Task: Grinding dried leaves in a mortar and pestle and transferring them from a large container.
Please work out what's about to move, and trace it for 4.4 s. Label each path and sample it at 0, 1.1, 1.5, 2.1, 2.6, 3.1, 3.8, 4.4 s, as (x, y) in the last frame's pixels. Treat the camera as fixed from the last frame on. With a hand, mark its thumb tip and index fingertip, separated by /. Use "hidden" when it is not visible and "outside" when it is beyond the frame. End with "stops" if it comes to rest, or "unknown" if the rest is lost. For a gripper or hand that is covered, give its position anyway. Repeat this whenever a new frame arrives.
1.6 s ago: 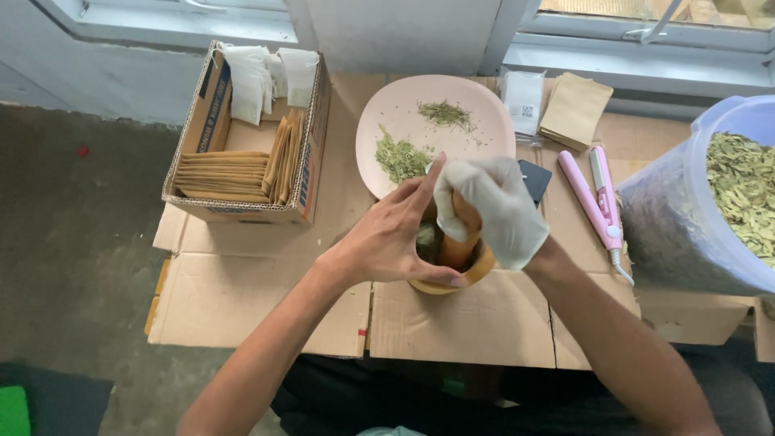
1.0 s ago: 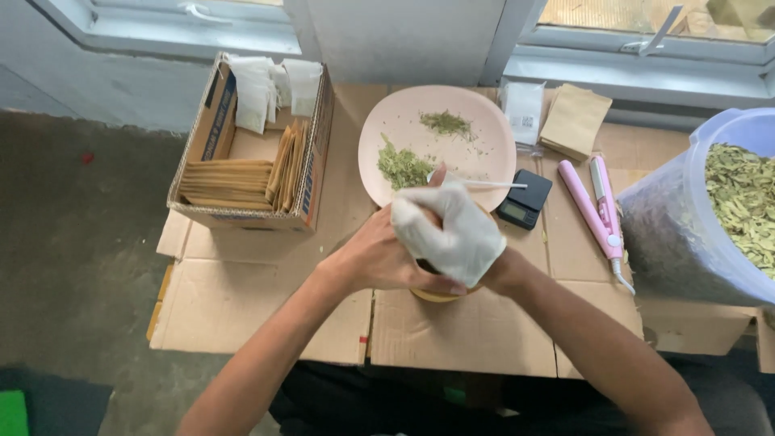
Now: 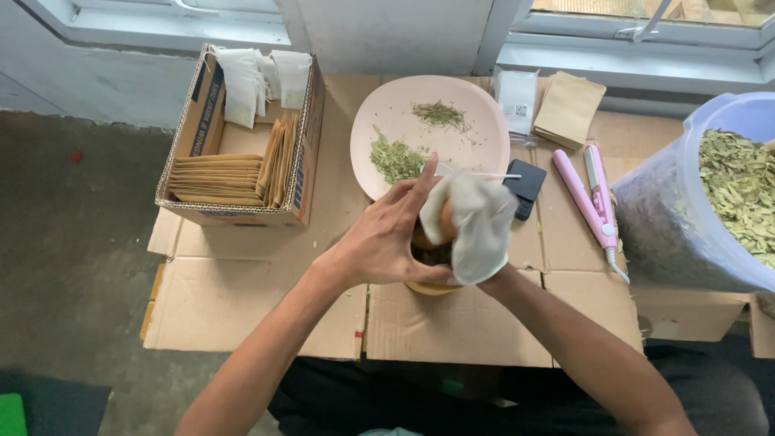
wooden pestle: (441, 226) (457, 233) (464, 273) (472, 254) (452, 236) (452, 252) (384, 218) (458, 234)
left hand: (456, 288)/(437, 157) (440, 310)/(466, 185) (441, 304)/(459, 179) (441, 304)/(454, 174) (446, 304)/(455, 171) (440, 304)/(452, 174) (433, 237)/(458, 193) (444, 305)/(451, 169)
right hand: (424, 193)/(428, 244) (463, 158)/(457, 201) (426, 242)/(427, 276) (436, 234)/(433, 271) (448, 189)/(439, 225) (410, 229)/(420, 267) (388, 193)/(389, 215) (495, 213)/(470, 249)

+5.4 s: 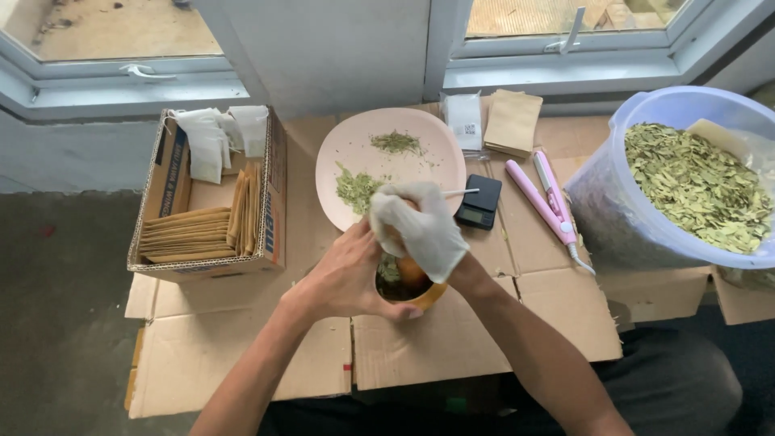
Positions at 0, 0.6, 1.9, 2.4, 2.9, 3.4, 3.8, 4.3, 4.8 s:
wooden pestle: (407, 252) (393, 236) (401, 245) (413, 250) (380, 256) (400, 261) (393, 257) (424, 255) (413, 258)
left hand: (416, 323)/(408, 218) (416, 320)/(409, 216) (417, 322)/(401, 200) (420, 325)/(407, 203) (415, 314)/(405, 204) (419, 324)/(410, 205) (426, 321)/(410, 198) (415, 324)/(396, 188) (419, 324)/(399, 187)
right hand: (375, 203)/(368, 225) (369, 224)/(357, 230) (393, 144)/(385, 181) (402, 196)/(404, 228) (372, 238)/(369, 261) (379, 220)/(378, 250) (368, 217)/(370, 254) (395, 219)/(401, 261) (392, 197)/(390, 229)

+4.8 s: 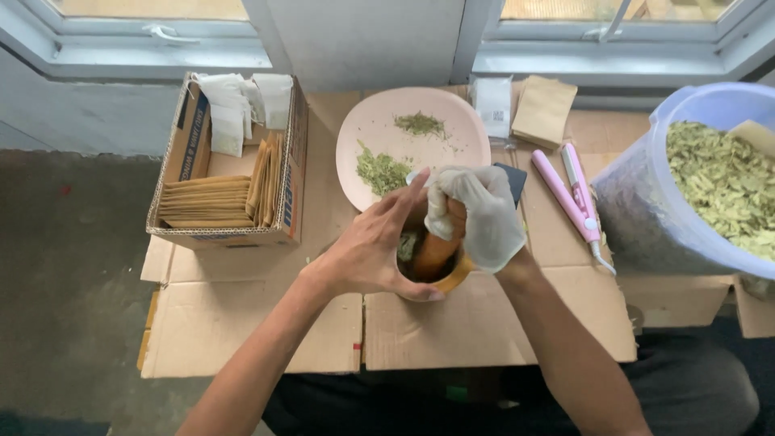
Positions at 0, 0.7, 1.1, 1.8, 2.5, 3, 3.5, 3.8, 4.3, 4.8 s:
wooden pestle: (441, 240) (443, 241) (453, 225) (406, 230) (419, 246) (446, 241) (425, 226) (448, 232) (437, 233) (427, 216)
left hand: (441, 307)/(429, 166) (441, 306)/(429, 170) (439, 302)/(431, 171) (438, 284)/(435, 185) (450, 302)/(441, 206) (442, 302)/(433, 182) (443, 297)/(438, 180) (441, 295)/(433, 174) (441, 295)/(431, 181) (447, 294)/(437, 189)
right hand: (424, 175)/(420, 208) (435, 185)/(433, 225) (515, 168)/(483, 192) (440, 171)/(425, 198) (412, 176)/(403, 202) (452, 169)/(444, 196) (391, 204)/(389, 227) (416, 192)/(407, 211) (411, 182)/(413, 220) (399, 196)/(394, 229)

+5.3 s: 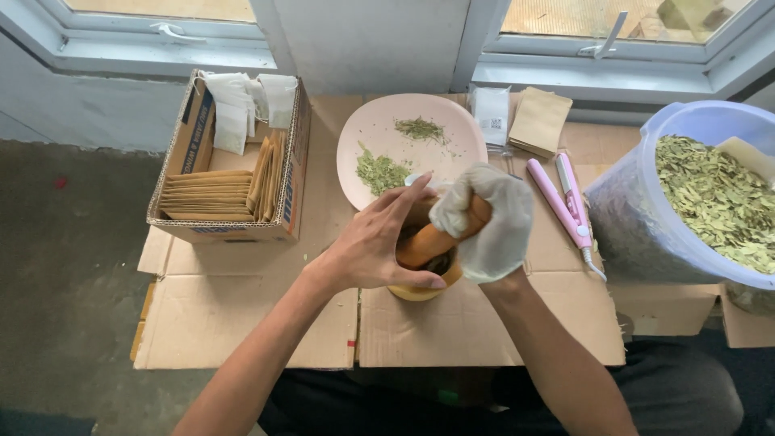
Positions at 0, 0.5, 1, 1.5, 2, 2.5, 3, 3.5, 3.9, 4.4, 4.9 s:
wooden pestle: (441, 234) (430, 249) (451, 228) (438, 231) (376, 220) (423, 235) (419, 213) (435, 231) (444, 217) (441, 241) (451, 239)
left hand: (441, 292)/(431, 173) (437, 286)/(434, 175) (440, 291)/(432, 175) (443, 288)/(434, 174) (437, 247)/(438, 191) (448, 286)/(438, 196) (437, 290)/(433, 191) (442, 290)/(431, 173) (442, 288)/(430, 182) (433, 283)/(429, 175) (441, 288)/(431, 172)
right hand: (461, 164)/(435, 200) (393, 237)/(387, 247) (468, 161)/(460, 191) (453, 186)/(434, 210) (394, 173)/(384, 195) (419, 173)/(410, 205) (396, 196)/(389, 212) (450, 184)/(434, 215) (431, 156)/(423, 186) (411, 209)/(407, 244) (471, 189)/(447, 235)

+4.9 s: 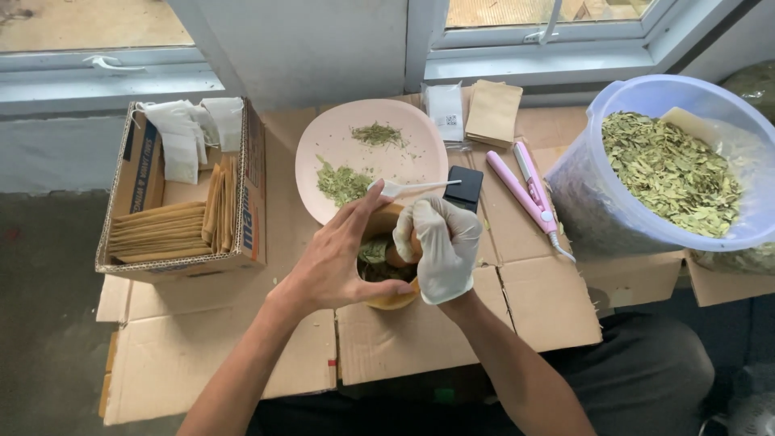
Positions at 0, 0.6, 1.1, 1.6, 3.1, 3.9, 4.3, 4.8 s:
wooden pestle: (406, 248) (396, 226) (391, 284) (406, 240) (408, 233) (409, 246) (416, 251) (397, 243)
left hand: (407, 296)/(381, 180) (403, 295)/(379, 190) (402, 303)/(384, 185) (406, 294)/(385, 182) (346, 247)/(371, 188) stops
right hand: (418, 196)/(402, 244) (384, 148)/(379, 180) (356, 280)/(357, 299) (424, 183)/(415, 218) (409, 164)/(416, 197) (405, 234)/(394, 248) (380, 243)/(370, 259) (364, 186)/(375, 215)

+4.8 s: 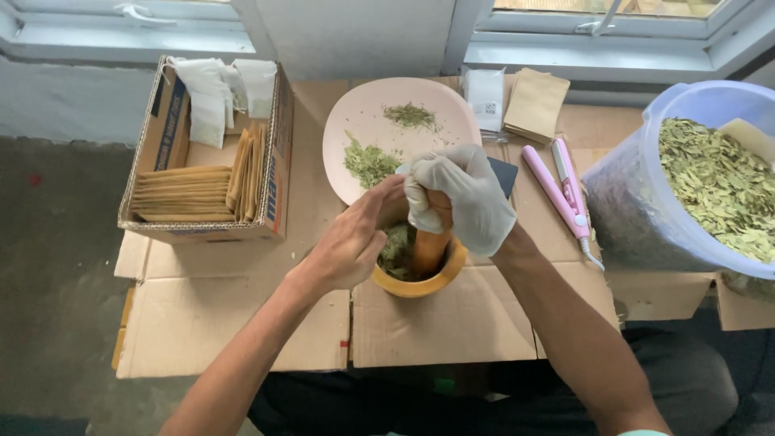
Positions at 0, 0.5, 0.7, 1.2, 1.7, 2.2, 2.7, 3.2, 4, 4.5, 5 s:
wooden pestle: (432, 235) (442, 238) (433, 236) (437, 226) (426, 228) (414, 230) (440, 242) (436, 229) (439, 230) (429, 219) (431, 235)
left hand: (374, 235)/(404, 172) (370, 236)/(402, 173) (370, 237)/(404, 172) (370, 239)/(403, 173) (369, 237)/(404, 172) (381, 227)/(407, 171) (371, 238)/(405, 173) (423, 197)/(431, 166) (408, 197)/(444, 208) (401, 194)/(438, 207) (404, 195)/(446, 202)
right hand: (403, 171)/(411, 203) (433, 178)/(452, 211) (456, 180)/(462, 229) (452, 173)/(438, 198) (425, 177)/(419, 203) (394, 213)/(391, 229) (431, 204)/(426, 238) (430, 214)/(424, 231) (437, 170)/(421, 194) (388, 197)/(395, 236) (409, 201)/(401, 239)

